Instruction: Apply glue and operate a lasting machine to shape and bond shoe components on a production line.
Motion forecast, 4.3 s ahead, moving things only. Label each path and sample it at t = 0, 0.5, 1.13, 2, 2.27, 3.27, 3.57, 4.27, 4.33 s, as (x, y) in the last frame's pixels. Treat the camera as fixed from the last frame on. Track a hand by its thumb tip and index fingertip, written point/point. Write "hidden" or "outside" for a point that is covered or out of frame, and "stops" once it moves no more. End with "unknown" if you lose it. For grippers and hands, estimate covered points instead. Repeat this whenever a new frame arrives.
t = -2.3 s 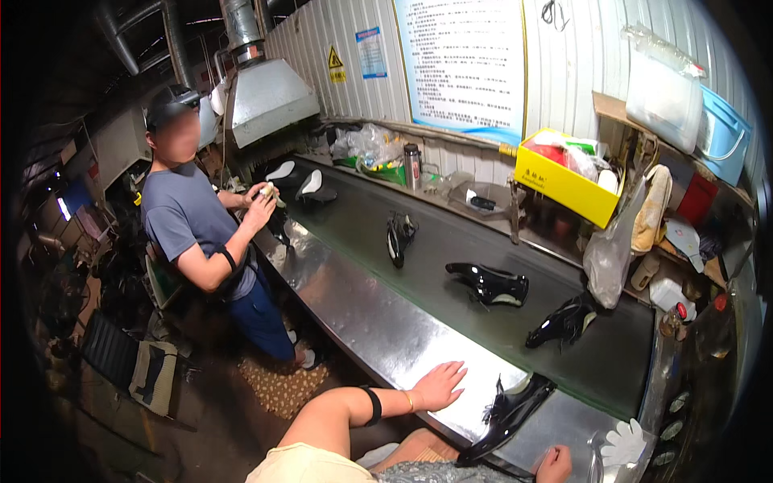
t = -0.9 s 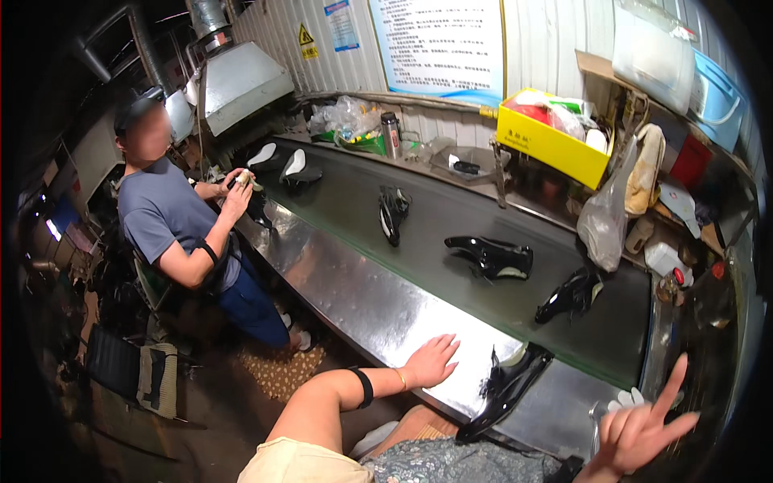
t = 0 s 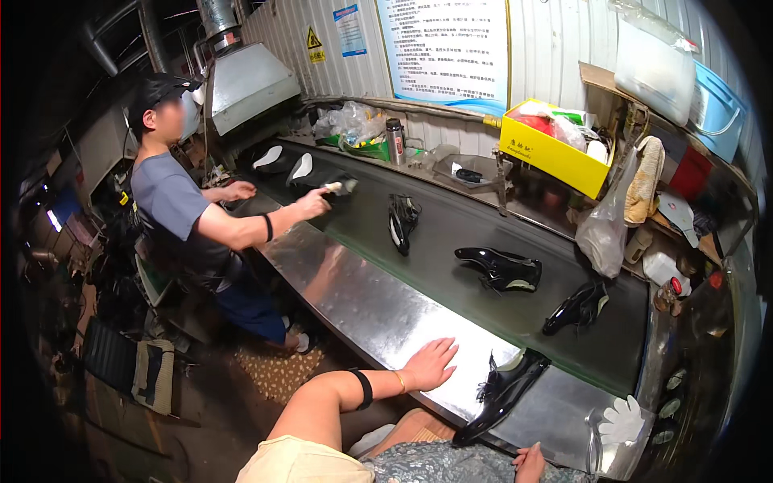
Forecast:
black patent shoe on a last: hidden hidden hidden hidden hidden outside (652, 470) (665, 460) (669, 456)
black patent shoe on a last: hidden hidden hidden (672, 409) (672, 409) (672, 409) (672, 409) (667, 389) (668, 383)
left hand: (453, 368)/(456, 347) (453, 367)/(455, 345) (455, 366)/(457, 345) (527, 396)/(535, 379) outside/(566, 472) (584, 465)/(598, 444) (637, 430)/(652, 408) (674, 386)/(679, 370) (674, 379)/(678, 365)
right hand: (539, 445)/(520, 453) (523, 443)/(512, 455) (519, 444)/(509, 453) unknown

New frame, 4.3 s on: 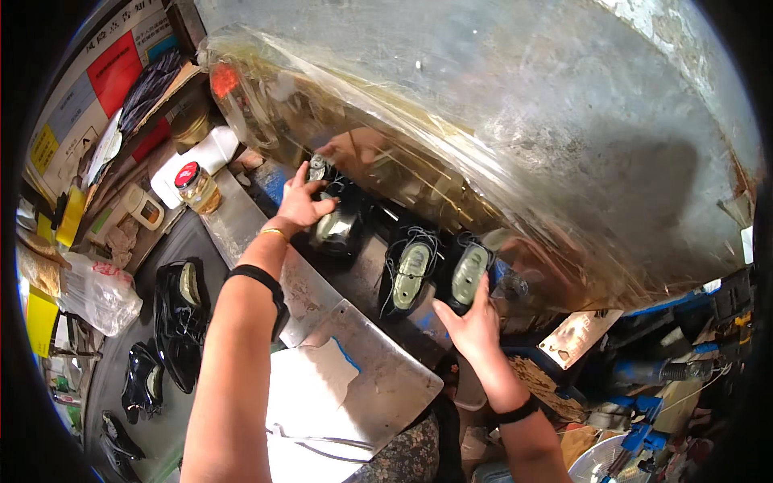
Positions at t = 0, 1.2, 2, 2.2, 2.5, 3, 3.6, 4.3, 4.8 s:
black patent shoe on a last: (467, 273) (424, 256) stops
black patent shoe on a last: hidden outside hidden (714, 405) (710, 407) (715, 402) (726, 373) (736, 334) hidden
black patent shoe on a last: (182, 320) (182, 320) (182, 320) (182, 320) (182, 320) (182, 320) (194, 302) (216, 270) outside
left hand: (337, 205)/(326, 185) outside outside outside outside outside outside/(320, 482) (219, 325)/(217, 321) outside
right hand: (438, 305)/(489, 275) outside unknown

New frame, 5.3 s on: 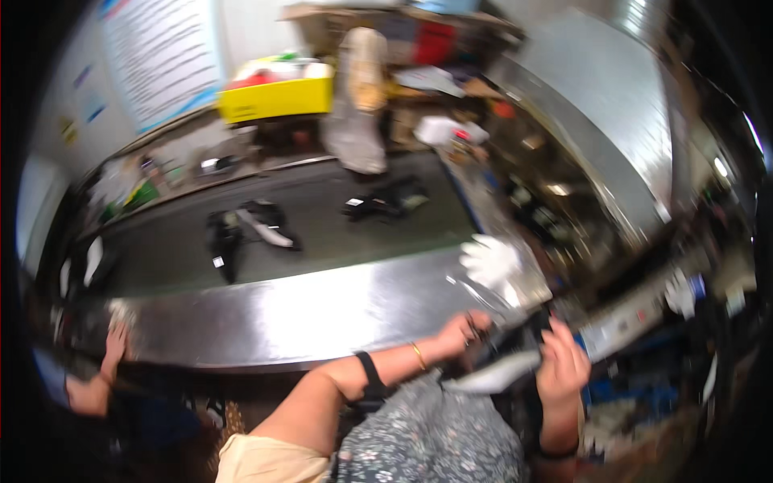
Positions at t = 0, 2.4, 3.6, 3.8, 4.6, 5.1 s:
black patent shoe on a last: (708, 380) (708, 380) (708, 380) (708, 380) (613, 376) (551, 391)
black patent shoe on a last: (505, 356) (476, 363) (463, 334) (428, 273) (430, 300) (430, 300)
left hand: (484, 326)/(485, 329) (480, 335)/(466, 338) (450, 346)/(452, 328) (412, 300)/(414, 270) (570, 335)/(568, 333) (537, 370)/(540, 359)
right hand: (550, 345)/(551, 336) (482, 360)/(493, 356) (541, 314)/(546, 293) (662, 355)/(672, 351) (556, 431)/(607, 379) (548, 381)/(568, 353)

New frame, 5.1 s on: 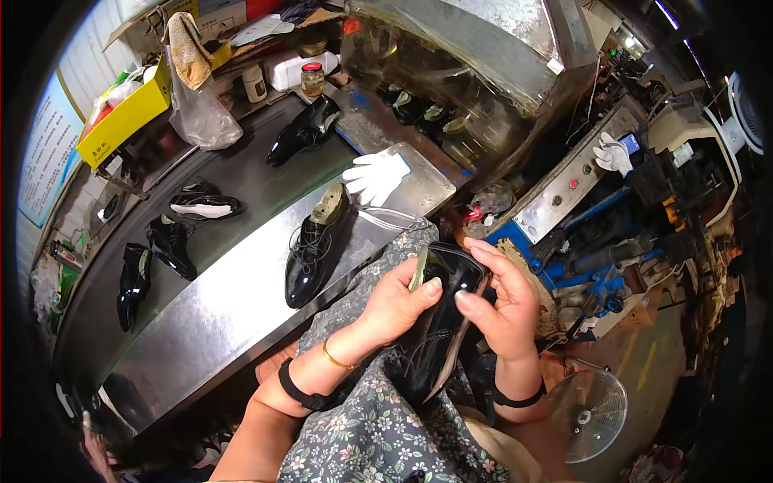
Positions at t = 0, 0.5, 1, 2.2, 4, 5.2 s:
black patent shoe on a last: (440, 320) (445, 322) (458, 321) (455, 333) (491, 204) (447, 149)
black patent shoe on a last: (315, 246) (315, 246) (315, 246) (315, 246) (323, 236) (668, 268)
left hand: (441, 285)/(448, 268) (447, 281)/(450, 270) (471, 284)/(466, 279) (466, 295)/(466, 282) (313, 258)/(286, 229) (355, 285)/(359, 283)
right hand: (458, 295)/(472, 253) (485, 251)/(474, 249) (472, 305)/(475, 245) (501, 296)/(489, 260) (519, 231)/(521, 219) (651, 285)/(676, 266)

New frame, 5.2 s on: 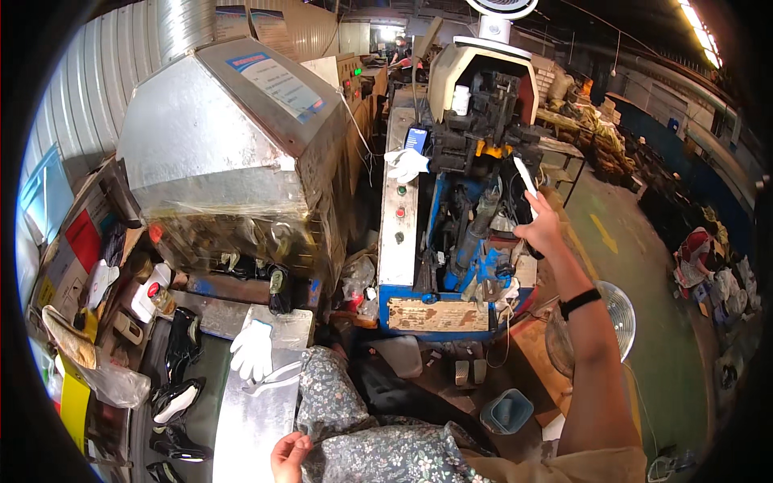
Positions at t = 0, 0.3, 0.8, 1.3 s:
black patent shoe on a last: (523, 199) (513, 197) (508, 196) (500, 172)
left hand: (302, 440)/(304, 436) (303, 437)/(301, 435) (326, 440)/(329, 438) (332, 432)/(334, 429)
right hand: (519, 230)/(528, 191) (510, 224)/(511, 188) (488, 227)/(497, 197) (484, 195)/(491, 171)

